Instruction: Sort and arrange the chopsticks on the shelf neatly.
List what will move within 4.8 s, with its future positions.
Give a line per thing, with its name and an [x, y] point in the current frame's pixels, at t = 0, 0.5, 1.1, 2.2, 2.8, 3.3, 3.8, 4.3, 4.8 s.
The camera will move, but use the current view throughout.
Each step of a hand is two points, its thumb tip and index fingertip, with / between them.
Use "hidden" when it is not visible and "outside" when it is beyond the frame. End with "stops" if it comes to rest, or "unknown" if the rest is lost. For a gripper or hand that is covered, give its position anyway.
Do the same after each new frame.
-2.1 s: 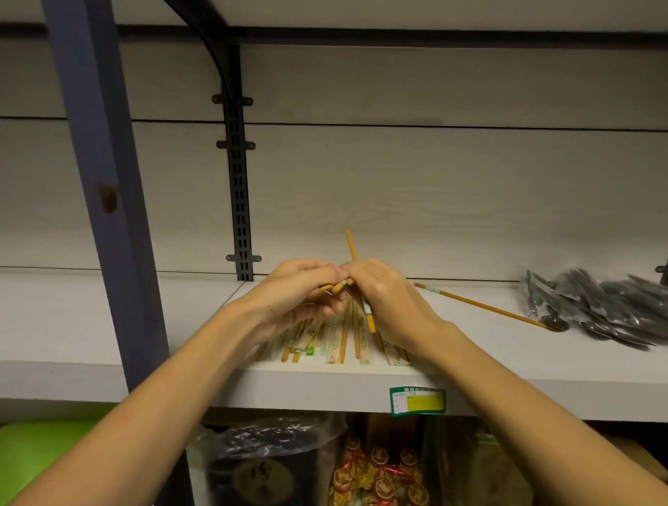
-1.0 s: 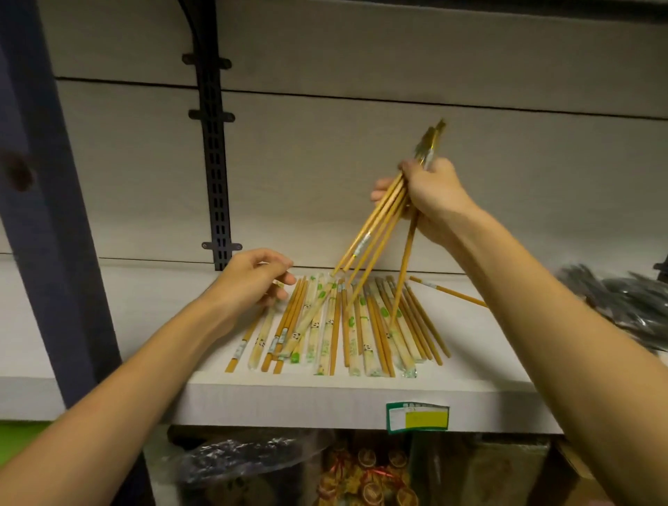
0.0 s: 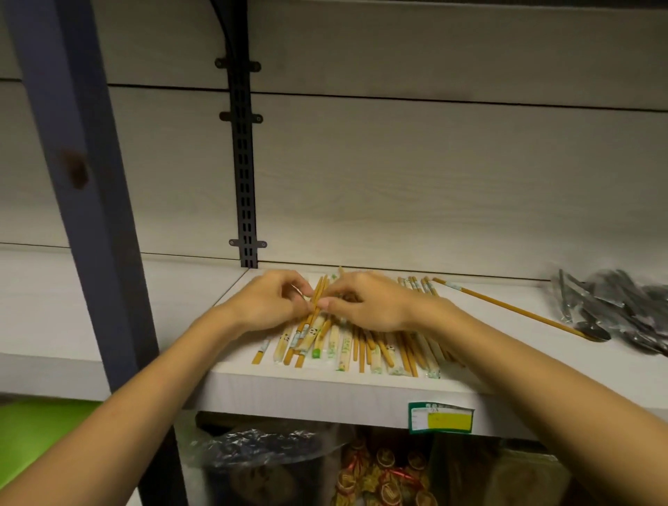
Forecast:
bunch of brown bamboo chopsticks: [304, 327] [304, 327] [304, 327] [300, 330] [298, 332] [301, 330] [309, 267] stops
left hand: [313, 306]/[314, 298] [294, 298]/[303, 297] [288, 306]/[288, 306] [276, 299]/[277, 299] [278, 297]/[279, 297] [271, 290]/[269, 285] [313, 259]/[313, 257] [308, 262]/[309, 260] [284, 251]/[302, 258]
right hand: [317, 301]/[318, 310] [303, 309]/[304, 300] [312, 319]/[294, 309] [303, 332]/[285, 329] [301, 331]/[285, 330] [301, 330]/[285, 326] [314, 279]/[297, 264] [320, 269]/[309, 257] [323, 256]/[309, 251]

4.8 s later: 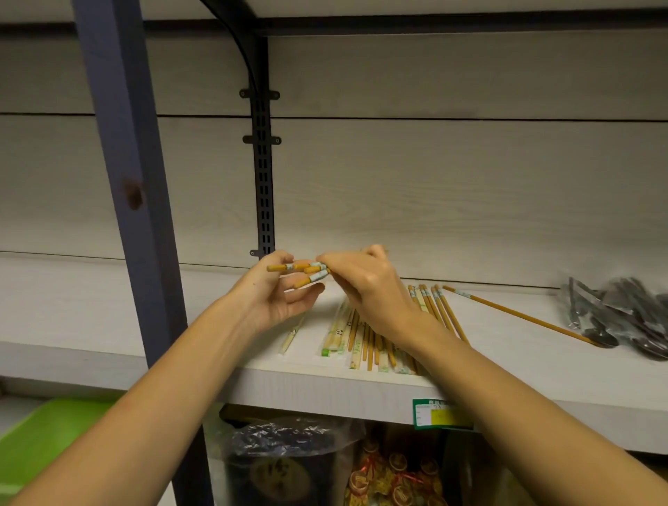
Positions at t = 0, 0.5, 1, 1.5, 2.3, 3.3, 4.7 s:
bunch of brown bamboo chopsticks: [320, 271] [359, 216] [341, 282] [368, 320] hidden hidden hidden
wrapped disposable chopsticks: hidden hidden hidden hidden hidden [442, 310] [485, 332]
row of brown bamboo chopsticks: [415, 321] [415, 321] [415, 321] [406, 326] [390, 324] stops
left hand: [298, 260]/[315, 266] [266, 280]/[272, 293] [335, 298]/[334, 279] [356, 321]/[357, 305] [370, 316]/[366, 313] [301, 308]/[316, 300] [466, 293]/[479, 290]
right hand: [333, 264]/[320, 260] [359, 196]/[356, 201] [342, 254]/[351, 263] [447, 300]/[449, 280] [405, 327]/[398, 311] [445, 317]/[457, 331] [509, 313]/[505, 330]

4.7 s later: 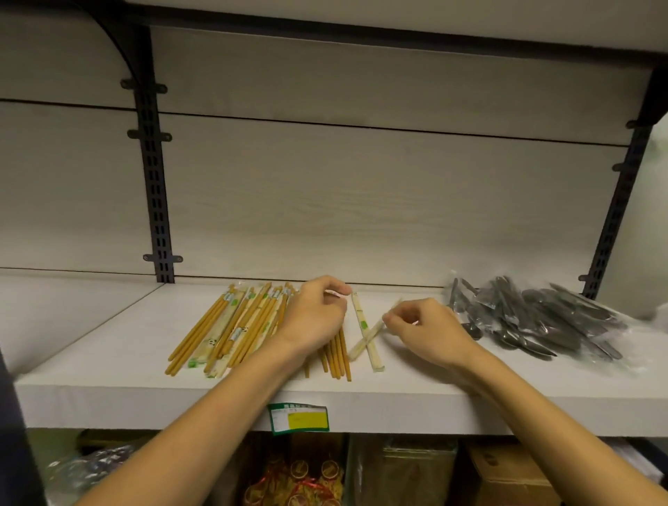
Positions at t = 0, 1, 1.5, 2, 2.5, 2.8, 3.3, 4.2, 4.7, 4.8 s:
wrapped disposable chopsticks: hidden [304, 330] [322, 318] [388, 311] [419, 328] [407, 335] hidden hidden hidden hidden
wrapped disposable chopsticks: hidden hidden hidden [215, 319] [306, 301] [386, 330] hidden hidden hidden hidden
wrapped disposable chopsticks: hidden hidden hidden hidden hidden hidden hidden hidden [347, 303] [372, 308]
wrapped disposable chopsticks: hidden hidden hidden hidden hidden hidden hidden [204, 328] [216, 314] [237, 300]
left hand: [342, 294]/[354, 290] [227, 319]/[222, 321] [220, 326]/[206, 325] [210, 295]/[219, 296] [292, 286]/[307, 288] [354, 306]/[363, 302] [220, 328]/[225, 324] [213, 326]/[211, 326] [225, 314]/[220, 311] [247, 301]/[246, 303]
right hand: [384, 312]/[382, 328] [290, 330]/[297, 317] [318, 313]/[315, 312] [390, 314]/[384, 316] [414, 328]/[412, 329] [415, 323]/[406, 330] [318, 317]/[312, 319] [281, 335]/[282, 325] [335, 311]/[330, 305] [362, 311]/[357, 305]

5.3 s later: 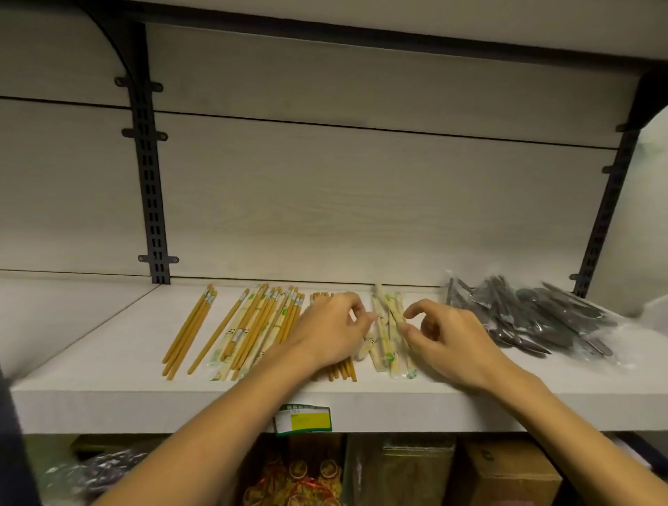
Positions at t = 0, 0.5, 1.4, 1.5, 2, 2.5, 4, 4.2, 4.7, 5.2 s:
wrapped disposable chopsticks: hidden hidden hidden [268, 328] [344, 316] [398, 309] hidden hidden hidden hidden
wrapped disposable chopsticks: hidden hidden hidden hidden [217, 321] [327, 301] hidden hidden hidden hidden
wrapped disposable chopsticks: hidden hidden hidden hidden hidden hidden [265, 326] [270, 314] [278, 319] [272, 322]
left hand: [376, 309]/[366, 321] [245, 335]/[235, 337] [222, 327]/[223, 326] [223, 330]/[223, 330] [232, 328]/[225, 334] [337, 307]/[339, 310] [239, 340]/[243, 335] [244, 346]/[235, 338] [235, 344]/[236, 338] [242, 331]/[242, 339]
right hand: [400, 321]/[401, 316] [287, 321]/[288, 322] [259, 352]/[265, 334] [261, 341]/[271, 327] [335, 324]/[335, 317] [391, 313]/[389, 309] [253, 347]/[251, 332] [262, 324]/[262, 315] [273, 331]/[268, 325] [272, 332]/[265, 325]

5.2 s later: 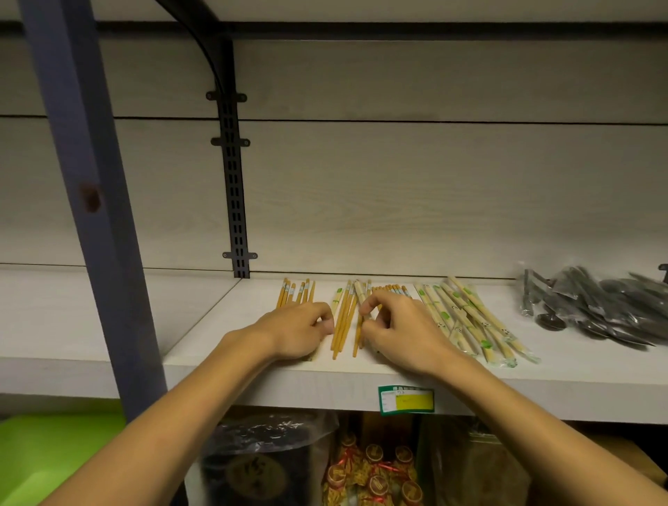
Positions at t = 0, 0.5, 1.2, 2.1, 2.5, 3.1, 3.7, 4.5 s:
wrapped disposable chopsticks: [365, 311] [377, 311] [483, 314] hidden hidden hidden hidden hidden
wrapped disposable chopsticks: [331, 315] [323, 316] [433, 319] [364, 332] hidden hidden hidden hidden
row of brown bamboo chopsticks: [345, 318] [345, 318] [345, 318] [318, 322] [325, 318] [321, 318] stops
pile of wrapped disposable chopsticks: [472, 323] [472, 323] [472, 323] [390, 321] [405, 317] [417, 324] [412, 320] [422, 323]
left hand: [336, 319]/[335, 327] [333, 317]/[330, 315] [416, 302]/[418, 305] [321, 305]/[320, 300] [374, 321]/[374, 298] [385, 339]/[390, 314] [429, 343]/[431, 321] [417, 348]/[408, 344]
right hand: [367, 320]/[359, 313] [378, 319]/[369, 310] [477, 304]/[469, 300] [361, 324]/[363, 318] [385, 323]/[376, 308] [432, 318]/[424, 316] [426, 329]/[413, 310] [435, 340]/[426, 323]

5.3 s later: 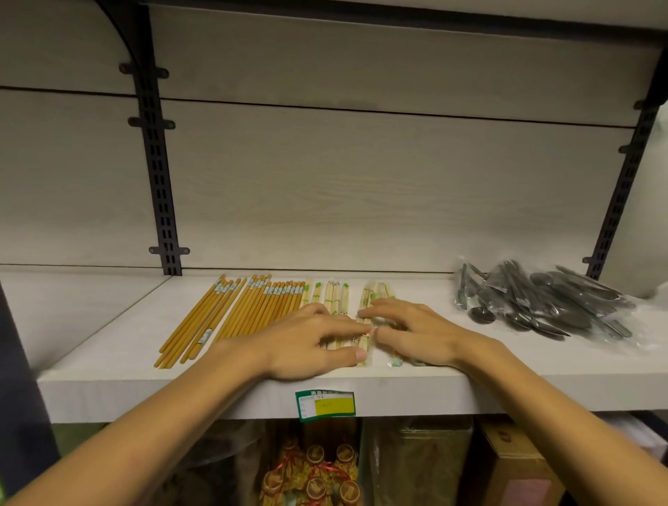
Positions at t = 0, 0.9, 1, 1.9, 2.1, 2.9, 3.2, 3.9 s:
pile of wrapped disposable chopsticks: [355, 321] [337, 322] [342, 322] [336, 323] [334, 324] [328, 323] stops
left hand: [365, 349]/[375, 321] [276, 317]/[285, 298] [253, 331]/[266, 306] [257, 332]/[266, 305] [251, 331]/[260, 306] [232, 315]/[239, 297] [245, 321]/[254, 297] [240, 334]/[251, 306]
right hand: [369, 330]/[353, 309] [327, 313]/[327, 286] [314, 320]/[316, 297] [293, 328]/[300, 302] [293, 325]/[294, 305] [297, 321]/[299, 297] [283, 325]/[286, 302] [282, 331]/[286, 304]

